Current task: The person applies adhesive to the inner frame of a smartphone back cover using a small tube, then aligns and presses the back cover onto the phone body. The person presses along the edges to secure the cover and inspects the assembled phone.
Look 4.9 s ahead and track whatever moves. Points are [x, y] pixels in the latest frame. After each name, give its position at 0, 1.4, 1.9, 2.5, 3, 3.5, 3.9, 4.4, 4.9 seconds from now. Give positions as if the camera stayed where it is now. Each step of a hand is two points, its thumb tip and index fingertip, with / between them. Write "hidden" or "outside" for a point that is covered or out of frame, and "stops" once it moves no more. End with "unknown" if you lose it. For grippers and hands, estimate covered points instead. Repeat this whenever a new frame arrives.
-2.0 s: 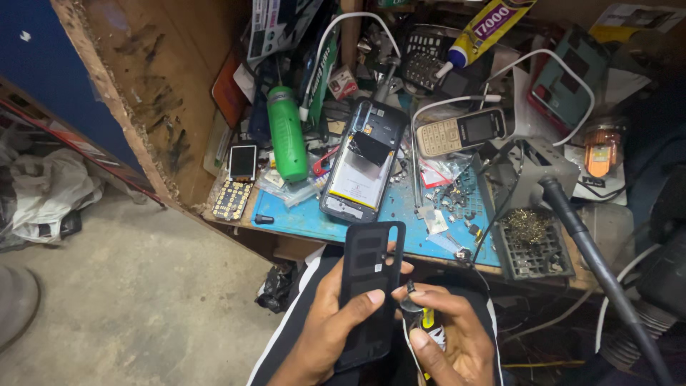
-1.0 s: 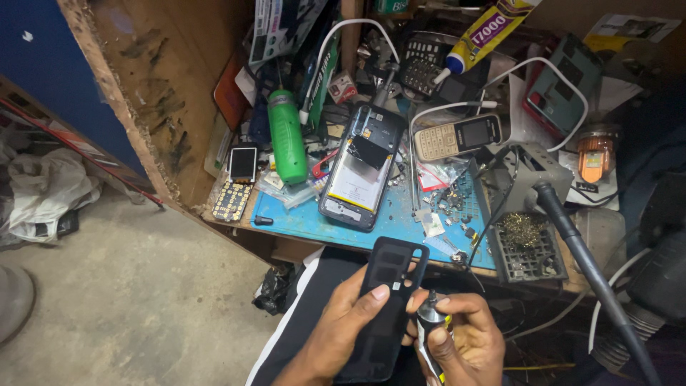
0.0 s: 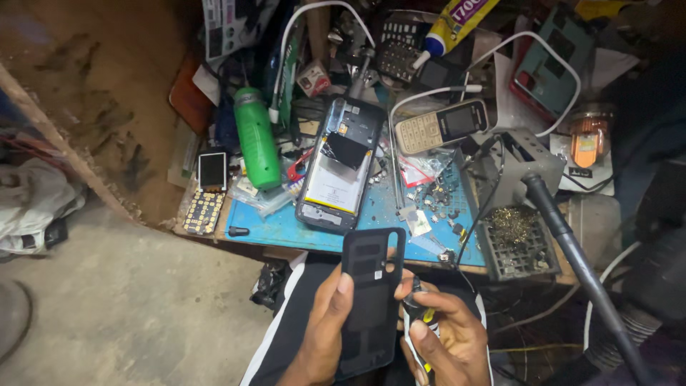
black phone back cover: [369, 300] [369, 283] [357, 271] [357, 265] [365, 263] [368, 268] [373, 275] [367, 276] [381, 289]
squeezed glue tube with black nozzle: [418, 330] [415, 302] [392, 292] [390, 293] [405, 287] [412, 286] [417, 290] [427, 289] [486, 319]
left hand: [340, 278]/[388, 258] [371, 276]/[385, 244] [358, 263]/[373, 236] [362, 270]/[377, 240] [372, 266]/[379, 240] [320, 264]/[373, 237] [325, 262]/[377, 238] [314, 259]/[367, 235] [337, 264]/[384, 251]
right hand: [417, 325]/[417, 297] [391, 308]/[427, 264] [387, 327]/[406, 253] [386, 322]/[377, 278] [403, 299]/[422, 253] [412, 290]/[417, 256] [411, 289]/[415, 264] [430, 321]/[431, 272] [451, 306]/[447, 269]

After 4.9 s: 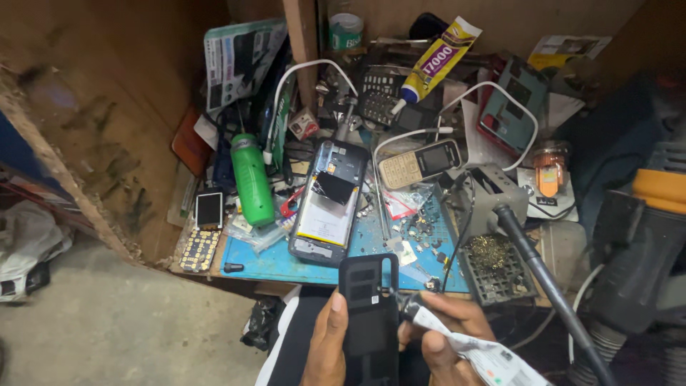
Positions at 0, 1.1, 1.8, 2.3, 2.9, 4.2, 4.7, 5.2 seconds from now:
black phone back cover: [371, 324] [382, 343] [384, 349] [385, 350] [380, 346] [377, 347] [375, 345] [366, 341]
squeezed glue tube with black nozzle: [469, 347] [473, 331] [472, 338] [465, 346] [459, 335] [463, 338] [462, 331] [436, 334]
left hand: [328, 300]/[373, 286] [350, 304]/[391, 271] [361, 313]/[401, 281] [347, 313]/[397, 287] [343, 302]/[395, 277] [341, 301]/[392, 277] [338, 301]/[393, 281] [334, 299]/[386, 298]
right hand: [436, 336]/[432, 301] [419, 312]/[425, 300] [415, 309]/[418, 304] [412, 309]/[414, 318] [406, 312]/[423, 284] [455, 312]/[444, 307] [432, 326]/[449, 315] [435, 300]/[394, 259]

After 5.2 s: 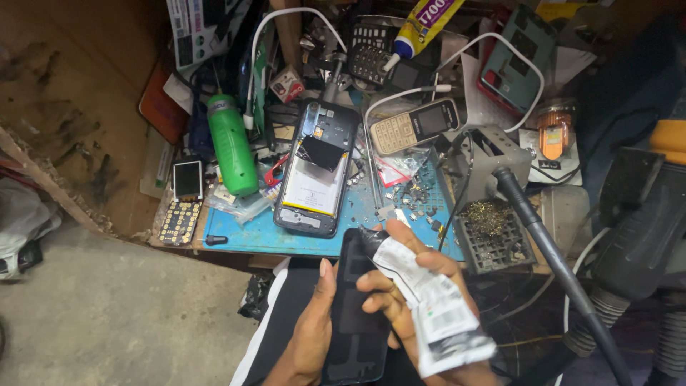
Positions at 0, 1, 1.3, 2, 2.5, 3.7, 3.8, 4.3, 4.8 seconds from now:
squeezed glue tube with black nozzle: [427, 298] [415, 285] [415, 275] [406, 278] [408, 283] [379, 303] [379, 301] [377, 299] [375, 310]
left hand: [322, 265]/[376, 264] [325, 265]/[387, 273] [326, 264]/[389, 271] [342, 272]/[394, 284] [342, 274]/[394, 295] [336, 272]/[378, 287] [334, 275]/[376, 284] [315, 267]/[379, 283] [315, 266]/[382, 281]
right hand: [426, 264]/[384, 223] [436, 299]/[415, 259] [434, 286]/[408, 242] [414, 285]/[398, 261] [412, 283]/[401, 269] [386, 294]/[368, 290] [386, 291]/[370, 288] [385, 291]/[369, 289] [388, 304]/[369, 304]

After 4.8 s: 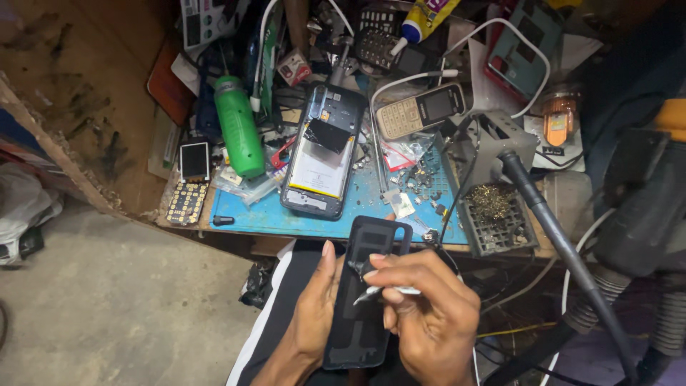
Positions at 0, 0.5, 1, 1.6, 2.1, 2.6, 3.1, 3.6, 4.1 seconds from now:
squeezed glue tube with black nozzle: [383, 287] [379, 295] [368, 317] [364, 348] [362, 372] [363, 363] [353, 378] [378, 378] [415, 378]
left hand: [324, 245]/[390, 261] [336, 254]/[384, 256] [331, 245]/[396, 249] [322, 243]/[383, 240] [321, 237]/[385, 238] stops
right hand: [396, 282]/[377, 281] [392, 289]/[376, 287] [375, 309]/[363, 312] [362, 330]/[351, 337] [361, 374]/[355, 372] [370, 353]/[360, 352] [364, 383]/[366, 383] [385, 385]/[377, 377] [415, 380]/[404, 372]

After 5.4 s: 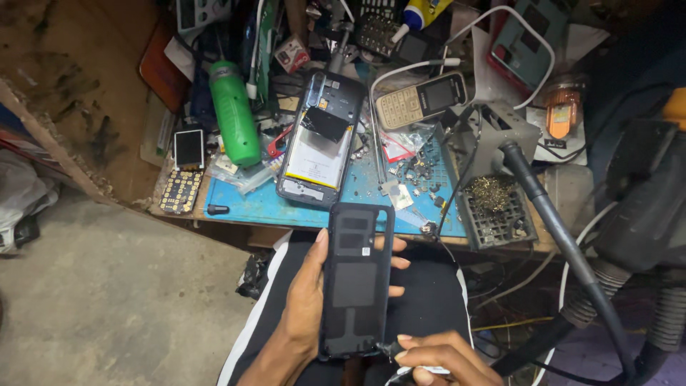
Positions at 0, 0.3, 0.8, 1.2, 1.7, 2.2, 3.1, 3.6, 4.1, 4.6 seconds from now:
black phone back cover: [356, 282] [360, 283] [363, 287] [366, 288] [371, 339] [391, 339] [400, 344] [407, 320] [395, 306] [367, 298]
squeezed glue tube with black nozzle: [413, 367] [418, 360] [424, 353] [426, 335] [424, 353] [433, 333] [452, 337] [473, 365] [458, 327] [434, 304]
left hand: [322, 231]/[383, 229] [327, 231]/[385, 236] [329, 232]/[390, 233] [334, 235]/[383, 253] [353, 248]/[400, 252] [387, 281]/[413, 290] [398, 304]/[412, 294] [378, 275]/[394, 262] [362, 265]/[390, 265] [340, 252]/[408, 272]
right hand: [416, 363]/[406, 358] [425, 357]/[413, 351] [432, 342]/[417, 339] [436, 325]/[422, 322] [429, 346]/[415, 343] [443, 329]/[428, 326] [468, 340]/[455, 323] [491, 361]/[490, 345] [487, 334]/[470, 310] [450, 312]/[435, 289]

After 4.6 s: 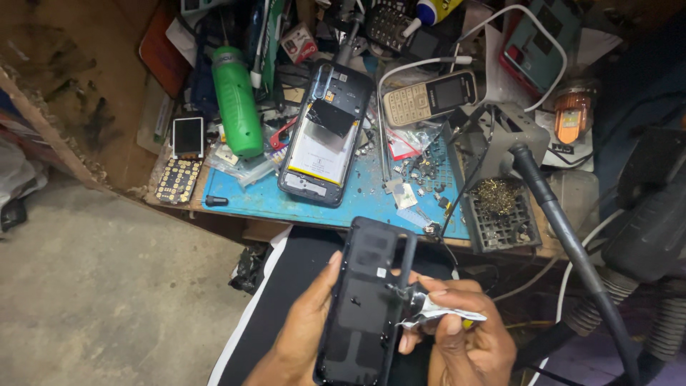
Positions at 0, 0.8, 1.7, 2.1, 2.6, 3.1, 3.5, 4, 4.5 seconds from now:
black phone back cover: [366, 303] [369, 291] [381, 288] [370, 286] [374, 285] [376, 286] [375, 286] [370, 284] [365, 286]
squeezed glue tube with black nozzle: [434, 311] [419, 251] [431, 259] [452, 252] [446, 251] [446, 252] [462, 255] [444, 259] [431, 258]
left hand: [339, 254]/[409, 277] [340, 256]/[393, 264] [355, 264]/[397, 255] [334, 260]/[389, 259] [341, 260]/[391, 266] [347, 262]/[392, 262] [337, 257]/[394, 257] [331, 257]/[389, 252] [327, 254]/[384, 254]
right hand: [451, 321]/[436, 295] [424, 247]/[415, 236] [437, 259]/[430, 246] [459, 252]/[453, 237] [452, 251]/[448, 235] [451, 252]/[448, 236] [467, 254]/[465, 239] [446, 257]/[443, 245] [438, 255]/[429, 241]

